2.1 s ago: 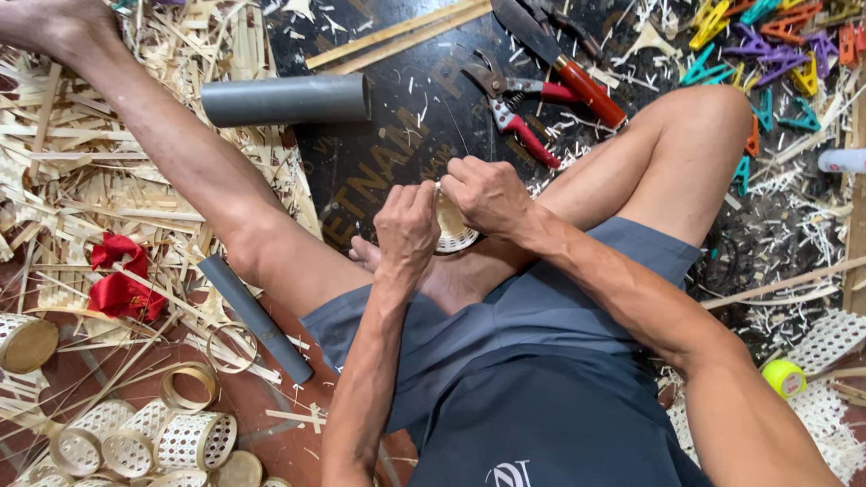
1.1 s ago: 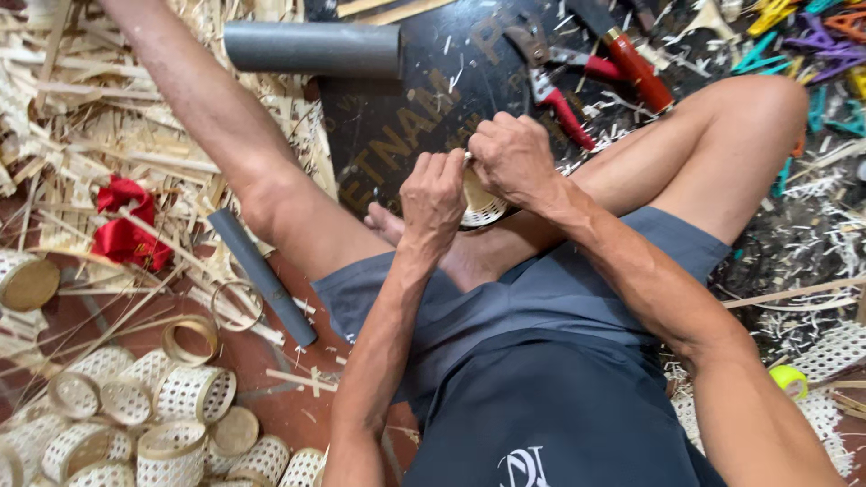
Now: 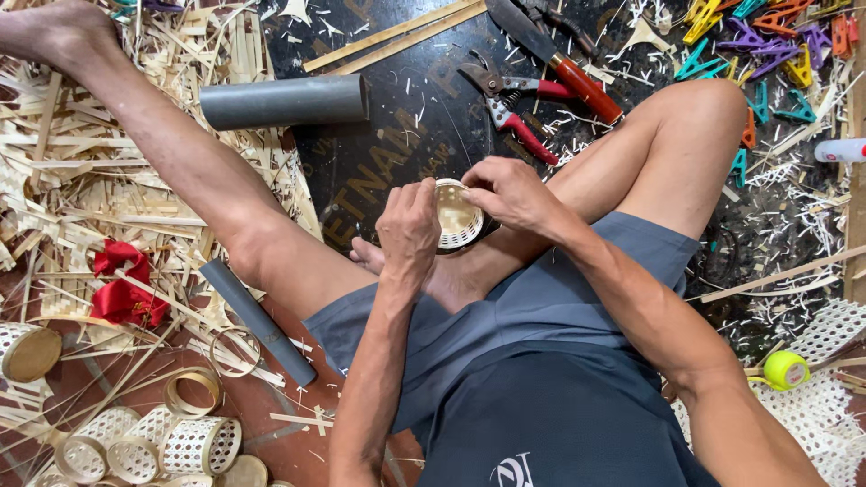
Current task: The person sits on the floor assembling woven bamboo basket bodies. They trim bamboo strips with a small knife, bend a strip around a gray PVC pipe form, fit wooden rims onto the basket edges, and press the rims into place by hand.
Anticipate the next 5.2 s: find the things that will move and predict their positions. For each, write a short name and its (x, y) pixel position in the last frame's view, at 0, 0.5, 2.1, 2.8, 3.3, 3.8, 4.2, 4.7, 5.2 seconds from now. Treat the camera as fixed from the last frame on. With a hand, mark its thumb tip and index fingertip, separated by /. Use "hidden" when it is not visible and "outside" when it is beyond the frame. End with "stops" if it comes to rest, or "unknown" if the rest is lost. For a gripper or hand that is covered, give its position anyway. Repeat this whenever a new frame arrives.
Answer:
wide gray PVC pipe: (284, 101) (284, 101) (187, 36) (194, 61) (214, 74) stops
narrow gray PVC pipe: (257, 322) (257, 322) (257, 322) (257, 322) (257, 322) (257, 322) (265, 293) (412, 190) (455, 241)
thin pale bamboo strip: hidden hidden hidden hidden hidden (639, 81) (574, 75) (580, 150) (666, 320)
left hand: (431, 194)/(431, 180) (421, 209)/(405, 189) (188, 38)/outside (212, 71)/(133, 17) (394, 98)/(390, 78) (291, 197)/(265, 189) (280, 279)/(257, 290) (417, 236)/(411, 189) (419, 249)/(466, 231)
right hand: (462, 197)/(464, 184) (477, 202)/(479, 191) outside/(428, 14) (354, 203)/(362, 244) outside (677, 69)/(673, 65) (640, 57)/(625, 66) (638, 127)/(619, 135) (699, 319)/(676, 299)

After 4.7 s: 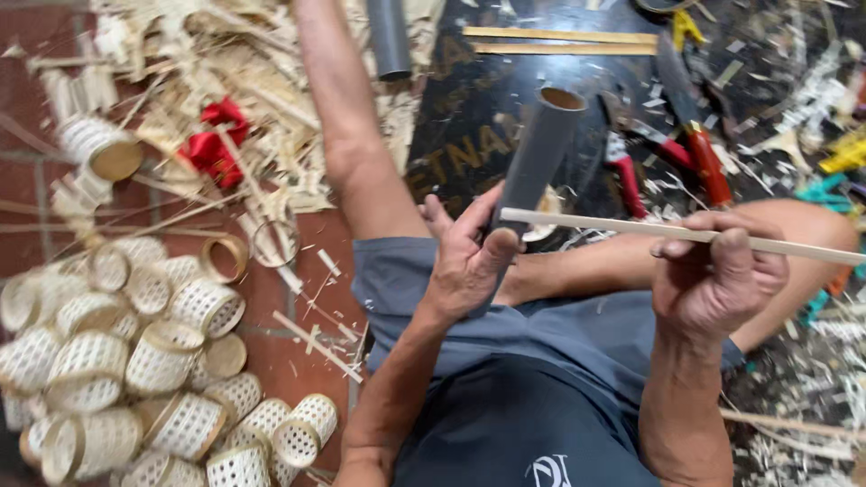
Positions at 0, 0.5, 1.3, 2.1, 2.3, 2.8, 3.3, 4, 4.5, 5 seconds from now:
narrow gray PVC pipe: (524, 196) (548, 264) (602, 262) (655, 443) (563, 408) (605, 266) (560, 370) (358, 297) (316, 259) (340, 261)
thin pale bamboo strip: (683, 234) (691, 422) hidden (547, 410) (534, 422) (581, 265) (533, 376) (370, 294) (456, 191) (428, 249)
left hand: (500, 237)/(509, 195) (489, 249)/(534, 254) (489, 321)/(554, 354) (529, 331)/(608, 342) (535, 392)/(582, 386) (554, 280)/(570, 231) (505, 305)/(550, 277) (337, 286)/(343, 251) (324, 256)/(304, 251) (420, 250)/(427, 236)
right hand: (746, 241)/(722, 239) (734, 434)/(716, 408) (598, 256)/(605, 234) (601, 328)/(579, 330) (602, 332)/(567, 332) (596, 298)/(599, 301) (555, 413)/(567, 324) (414, 301)/(412, 290) (448, 255)/(449, 234) (453, 264)/(457, 242)

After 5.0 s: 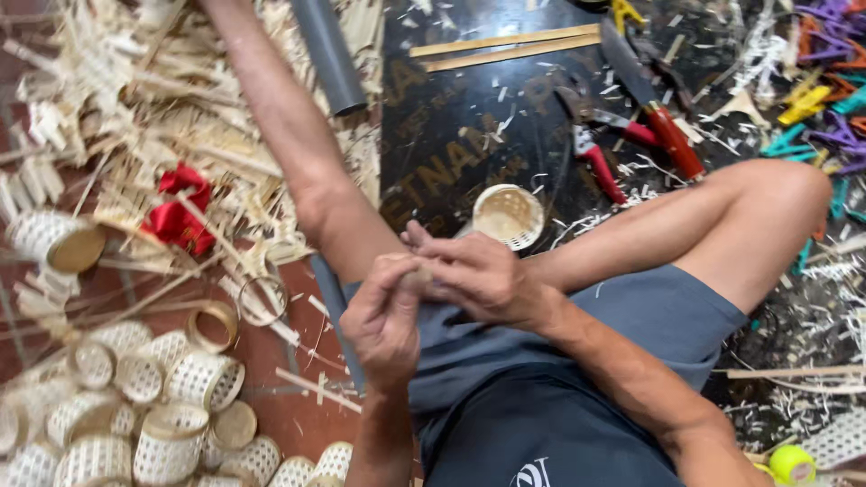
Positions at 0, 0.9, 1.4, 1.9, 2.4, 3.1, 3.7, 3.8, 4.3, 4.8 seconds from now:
thin pale bamboo strip: (421, 276) (438, 250) (438, 215) (422, 226) (417, 239) (439, 258) (415, 264) (416, 274) (406, 311) (394, 255)
dark metal pliers: (663, 72) (673, 67) (521, 247) (495, 264) (494, 275) (507, 317) (502, 320) (489, 322) (547, 328) (539, 269)
left hand: (413, 280)/(417, 264) (420, 272)/(426, 257) (455, 249)/(459, 232) (450, 255)/(451, 245) (458, 268)/(456, 255) (457, 295)/(457, 284) (450, 310)/(449, 299) (448, 310)/(445, 298) (347, 265)/(384, 249) (338, 218)/(345, 192)
right hand: (448, 284)/(448, 263) (665, 100)/(678, 79) (544, 286)/(519, 243) (526, 293)/(503, 242) (525, 299)/(505, 254) (516, 346)/(490, 328) (512, 352)/(507, 310) (507, 356)/(498, 312) (547, 341)/(540, 297) (552, 296)/(537, 250)

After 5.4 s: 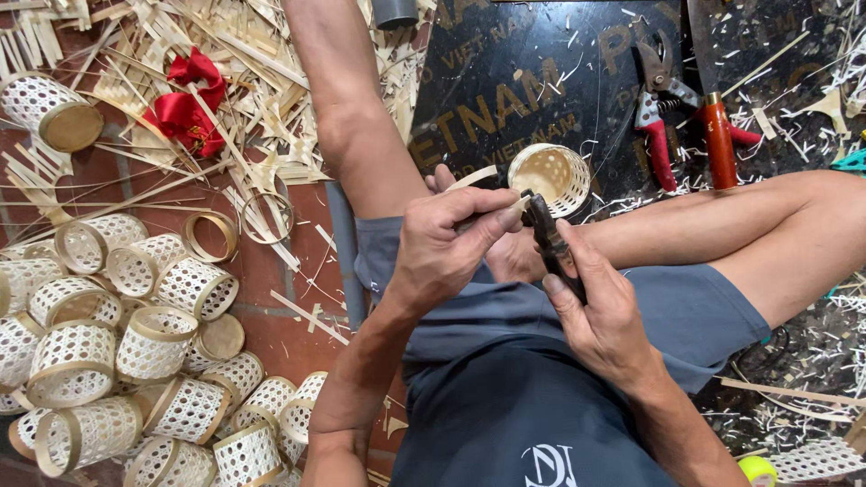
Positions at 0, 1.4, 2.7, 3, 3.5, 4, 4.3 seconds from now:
small woven bamboo basket: (551, 179) (551, 179) (551, 179) (551, 179) (554, 200) (577, 264) (570, 232)
thin pale bamboo strip: (467, 181) (458, 192) (566, 199) (724, 196) (682, 203) (671, 196) (672, 194)
dark metal pliers: (552, 246) (531, 264) hidden hidden hidden hidden hidden
left hand: (506, 212)/(513, 194) (497, 232)/(496, 218) (447, 142)/(466, 126) (495, 204)/(492, 187) (506, 226)/(501, 204) (511, 242)/(512, 231) (522, 228)/(528, 218)
right hand: (547, 276)/(561, 220) (540, 295)/(537, 256) (725, 203)/(698, 181) (806, 256)/(780, 233) (766, 282)/(752, 264) (758, 270)/(747, 254) (757, 265)/(745, 254)

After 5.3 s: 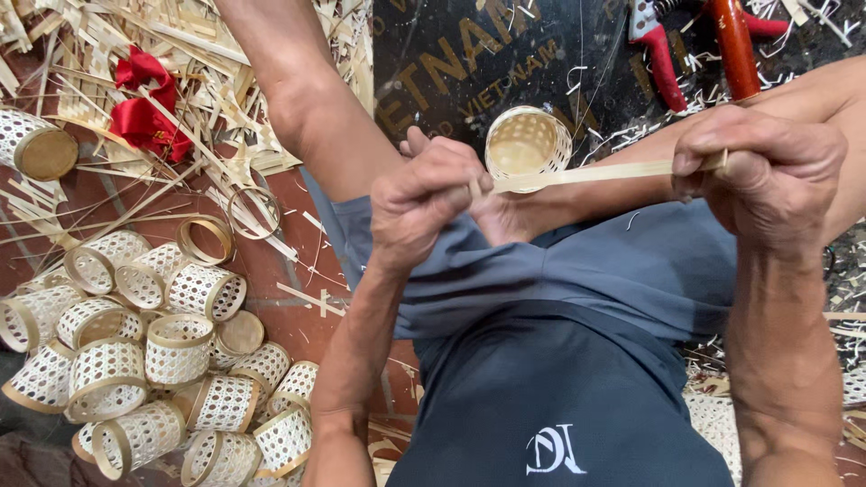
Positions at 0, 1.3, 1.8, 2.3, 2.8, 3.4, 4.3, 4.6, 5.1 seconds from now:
thin pale bamboo strip: (595, 173) (562, 157) (560, 153) (559, 156) (554, 154) (551, 153) (549, 137) (500, 115) (506, 149)
left hand: (473, 197)/(479, 181) (511, 202)/(518, 181) (508, 197)/(510, 191) (499, 207)/(509, 187) (504, 204)/(513, 194) (503, 204)/(500, 192) (502, 202)/(514, 190) (501, 199)/(516, 188) (502, 158)/(510, 144)
right hand: (723, 162)/(697, 142) (557, 230)/(558, 216) (559, 228)/(554, 214) (550, 233)/(541, 216) (545, 234)/(536, 212) (532, 230)/(522, 204) (542, 199)/(525, 187) (538, 150)/(536, 138) (511, 99)/(518, 80)

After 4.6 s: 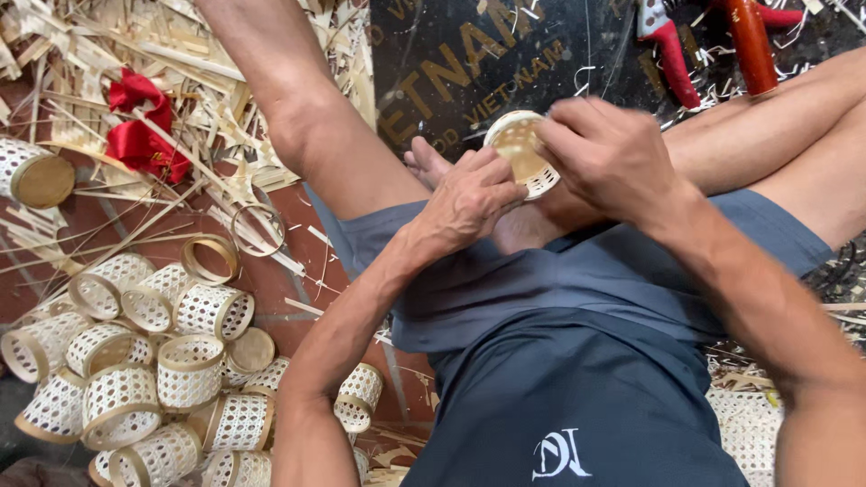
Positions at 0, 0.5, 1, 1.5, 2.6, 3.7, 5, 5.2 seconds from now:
small woven bamboo basket: (522, 154) (525, 152) (496, 215) (479, 244) (451, 195) (460, 179) (475, 188) (474, 186)
thin pale bamboo strip: (507, 119) (517, 155) (527, 194) (481, 242) (439, 152) (449, 133) (461, 150) (459, 148)
left hand: (511, 205)/(527, 193) (511, 164)/(519, 148) (478, 270)/(499, 254) (468, 311)/(479, 293) (440, 238)/(445, 220) (432, 213)/(430, 206) (470, 238)/(473, 235) (470, 237)/(472, 232)
right hand: (549, 153)/(547, 142) (518, 102)/(524, 81) (544, 151)/(534, 145) (558, 252)/(551, 241) (500, 210)/(476, 201) (505, 206)/(488, 191) (506, 232)/(505, 220) (506, 229)/(501, 216)

